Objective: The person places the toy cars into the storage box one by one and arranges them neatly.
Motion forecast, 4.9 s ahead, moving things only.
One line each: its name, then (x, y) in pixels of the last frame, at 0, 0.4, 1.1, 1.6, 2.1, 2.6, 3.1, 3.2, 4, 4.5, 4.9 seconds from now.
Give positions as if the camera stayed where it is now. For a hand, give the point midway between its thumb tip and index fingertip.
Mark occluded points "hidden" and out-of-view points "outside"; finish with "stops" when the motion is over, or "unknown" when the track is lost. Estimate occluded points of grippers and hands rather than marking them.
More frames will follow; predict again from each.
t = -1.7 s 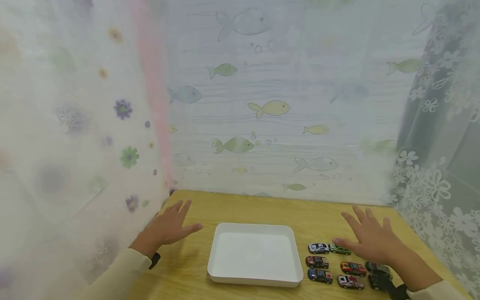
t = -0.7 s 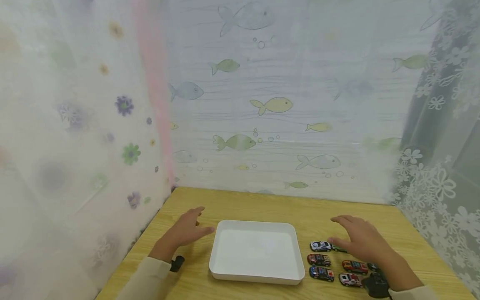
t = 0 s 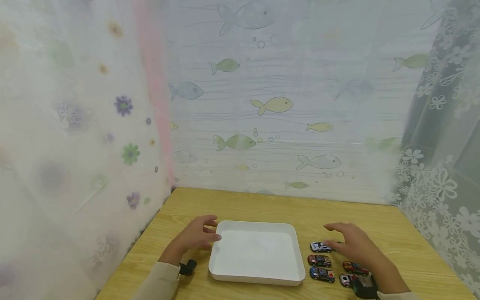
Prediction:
white and blue toy car: (321, 247) (321, 247) (321, 247) (321, 246) (317, 242) (303, 231) (284, 229) (280, 228) (254, 226) (246, 226) (240, 229)
right hand: (320, 235) (319, 238) (317, 244) (316, 247) (313, 242) (300, 233) (280, 230) (276, 229) (252, 226) (243, 227) (239, 230)

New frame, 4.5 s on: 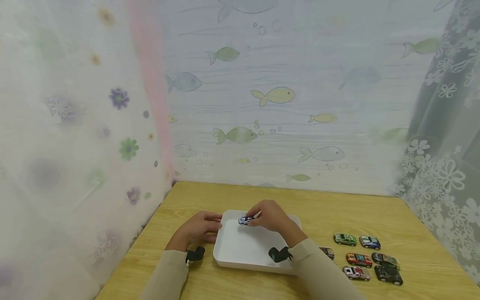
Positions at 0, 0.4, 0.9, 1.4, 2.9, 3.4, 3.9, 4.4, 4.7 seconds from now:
white and blue toy car: (247, 221) (242, 224) (239, 224) stops
right hand: (245, 221) (241, 224) (237, 224) (235, 224) (260, 221) (282, 226) (304, 229) (315, 235) (320, 240)

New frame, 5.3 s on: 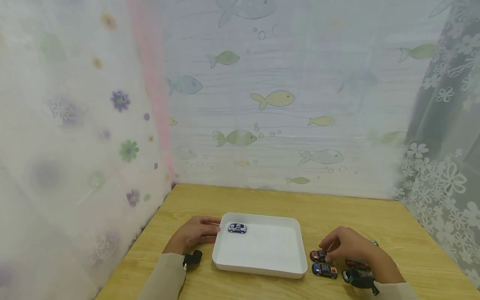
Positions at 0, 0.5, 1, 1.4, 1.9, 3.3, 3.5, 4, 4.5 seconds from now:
red and black toy car: (320, 256) (320, 256) (320, 255) (318, 249) (307, 237) (273, 230) (268, 230) (257, 231) (249, 235)
right hand: (321, 254) (322, 257) (322, 256) (320, 250) (308, 239) (274, 232) (270, 231) (259, 233) (250, 236)

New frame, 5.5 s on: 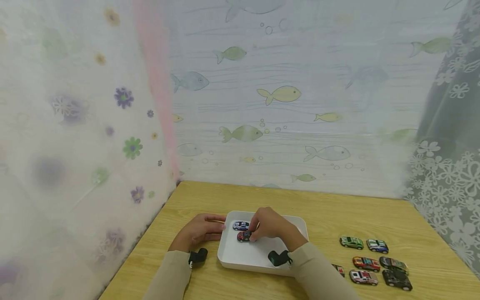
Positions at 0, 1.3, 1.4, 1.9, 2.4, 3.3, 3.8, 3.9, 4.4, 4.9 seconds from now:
right hand: (248, 237) (243, 239) (243, 238) (243, 238) (242, 239) (260, 231) (288, 231) (294, 233) (324, 246) (339, 256)

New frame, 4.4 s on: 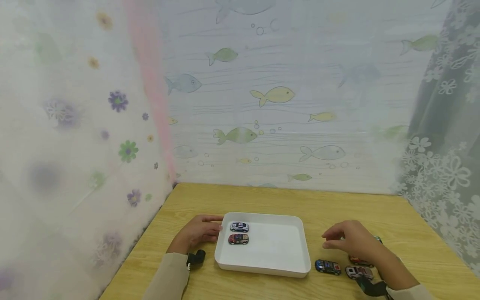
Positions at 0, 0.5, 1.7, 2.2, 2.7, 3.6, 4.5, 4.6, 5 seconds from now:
blue toy car with red rear: (328, 267) (328, 267) (327, 267) (327, 265) (323, 255) (297, 234) (278, 221) (276, 222) (268, 228)
right hand: (320, 243) (334, 253) (330, 268) (329, 263) (326, 254) (301, 234) (282, 223) (281, 223) (272, 228)

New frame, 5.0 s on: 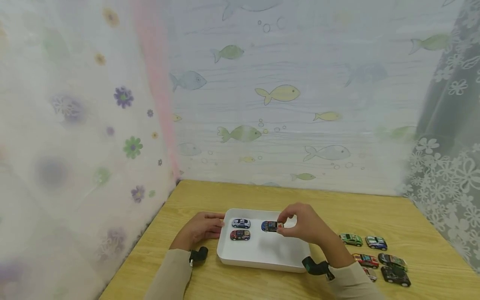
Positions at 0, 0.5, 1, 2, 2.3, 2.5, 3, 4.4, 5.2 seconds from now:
blue toy car with red rear: (272, 227) (260, 236) (250, 240) (239, 248) stops
right hand: (275, 227) (263, 236) (253, 240) (243, 248) (242, 248) (241, 248) (244, 243) (312, 215) (337, 227)

